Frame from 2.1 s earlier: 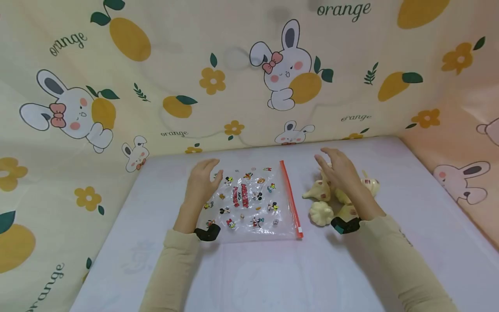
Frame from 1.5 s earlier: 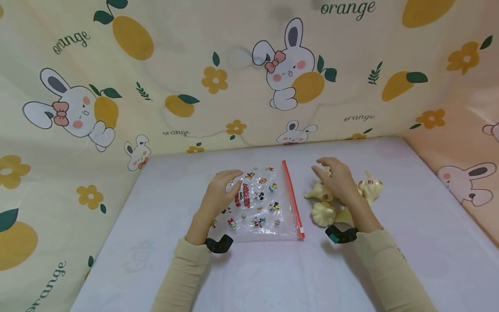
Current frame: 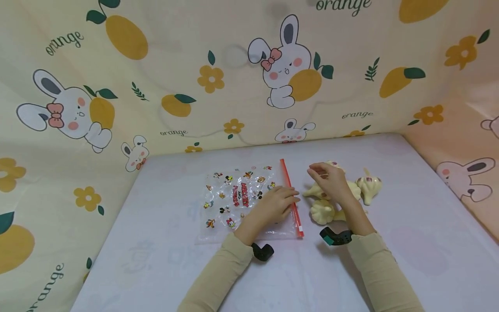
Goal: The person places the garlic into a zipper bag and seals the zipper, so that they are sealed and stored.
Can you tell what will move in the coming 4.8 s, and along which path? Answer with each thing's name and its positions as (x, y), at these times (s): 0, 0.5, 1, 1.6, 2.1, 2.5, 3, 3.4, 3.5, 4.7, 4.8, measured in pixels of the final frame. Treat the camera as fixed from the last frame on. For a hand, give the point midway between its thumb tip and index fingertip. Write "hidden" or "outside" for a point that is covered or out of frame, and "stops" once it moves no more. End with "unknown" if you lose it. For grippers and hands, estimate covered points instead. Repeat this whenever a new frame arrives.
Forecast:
clear printed zipper bag with red zip: (247, 200) (248, 200) (247, 199) (246, 198) (243, 195) (243, 195) (243, 195) (242, 195) (242, 195) (255, 181) (255, 181)
left hand: (301, 203) (302, 206) (299, 204) (294, 196) (287, 190) (287, 189) (287, 186) (280, 179) (274, 176) (252, 158) (250, 156)
right hand: (314, 168) (314, 168) (310, 169) (303, 172) (297, 176) (294, 179) (293, 181) (292, 182) (292, 181) (304, 179) (304, 179)

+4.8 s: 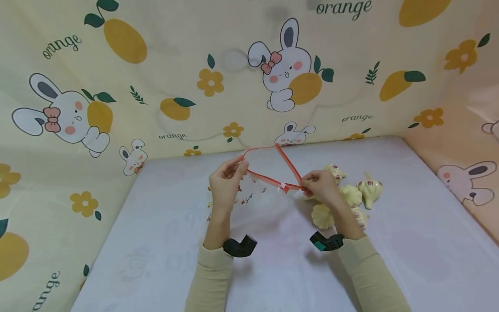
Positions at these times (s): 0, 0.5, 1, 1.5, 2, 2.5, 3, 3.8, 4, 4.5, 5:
garlic bulb: (322, 216) (322, 216) (322, 216) (322, 216) (322, 216) (322, 216) (321, 216) (322, 212) (322, 208) (318, 195) (312, 185)
right hand: (305, 183) (301, 176) (312, 174) (327, 178) (334, 193) (330, 212) (330, 212) (331, 206) (333, 202) (329, 188) (325, 177)

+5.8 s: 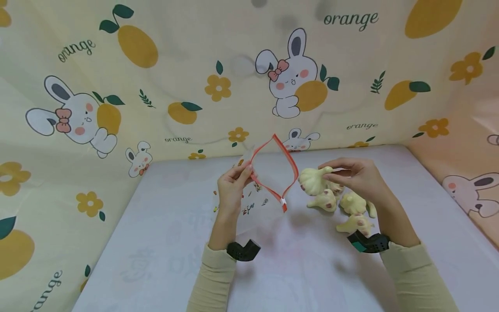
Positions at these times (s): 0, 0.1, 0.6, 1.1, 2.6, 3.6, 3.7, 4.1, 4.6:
garlic bulb: (313, 181) (313, 179) (310, 175) (300, 173) (248, 194) hidden hidden hidden hidden
right hand: (328, 173) (329, 172) (326, 167) (315, 165) (299, 174) (338, 184) (343, 183) (355, 186) (358, 197)

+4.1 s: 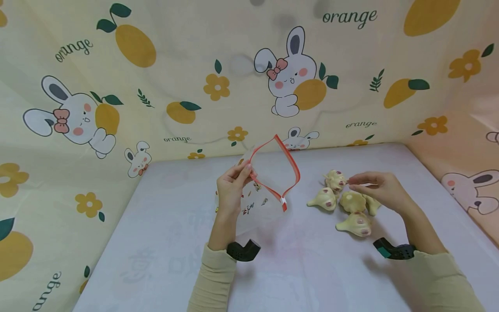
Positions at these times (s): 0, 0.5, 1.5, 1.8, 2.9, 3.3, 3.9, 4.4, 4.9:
garlic bulb: (352, 202) (352, 202) (351, 201) (351, 201) (349, 195) (340, 187) (332, 180) (317, 176) (306, 173)
right hand: (355, 184) (358, 195) (353, 197) (354, 196) (358, 187) (354, 177) (347, 169) (330, 163) (323, 163)

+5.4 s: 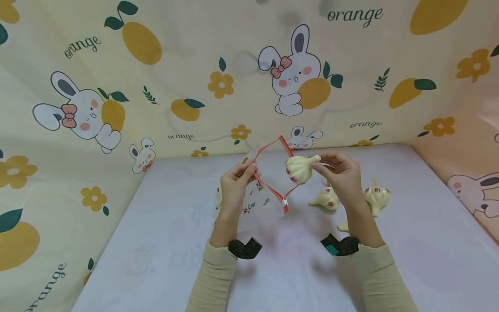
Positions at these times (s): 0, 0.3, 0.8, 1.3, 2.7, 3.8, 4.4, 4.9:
garlic bulb: (299, 169) (295, 171) (291, 173) (270, 184) (252, 193) hidden hidden hidden
garlic bulb: (345, 227) (345, 227) (345, 227) (345, 227) (345, 227) (345, 227) (345, 227) (355, 222)
right hand: (319, 161) (314, 163) (309, 166) (306, 167) (344, 195) (359, 214) (363, 221) (363, 222)

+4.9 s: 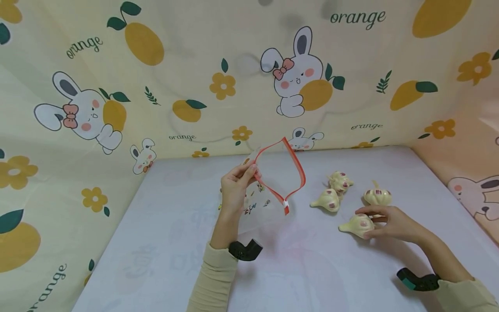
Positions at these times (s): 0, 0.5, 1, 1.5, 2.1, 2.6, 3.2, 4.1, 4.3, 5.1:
garlic bulb: (360, 225) (360, 223) (359, 219) (357, 212) (352, 206) (350, 203) (347, 199) (332, 191) (330, 189) (328, 184)
right hand: (365, 224) (365, 221) (365, 218) (363, 213) (359, 207) (358, 203) (353, 198) (339, 192) (337, 189) (336, 183)

